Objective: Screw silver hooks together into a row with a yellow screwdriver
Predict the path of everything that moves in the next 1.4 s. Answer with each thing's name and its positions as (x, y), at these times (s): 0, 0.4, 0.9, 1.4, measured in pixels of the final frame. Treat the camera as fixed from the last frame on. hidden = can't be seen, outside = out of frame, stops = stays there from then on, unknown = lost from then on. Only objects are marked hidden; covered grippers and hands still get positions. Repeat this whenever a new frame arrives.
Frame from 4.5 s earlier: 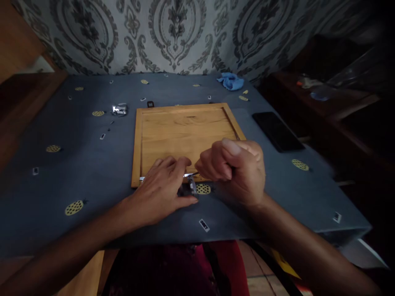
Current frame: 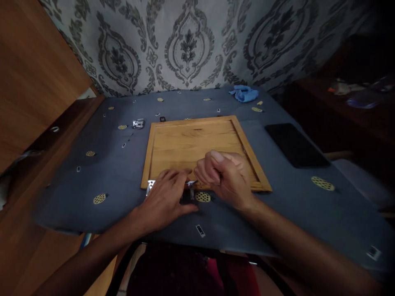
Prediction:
yellow screwdriver: (196, 182) (195, 178) (191, 177) (190, 175)

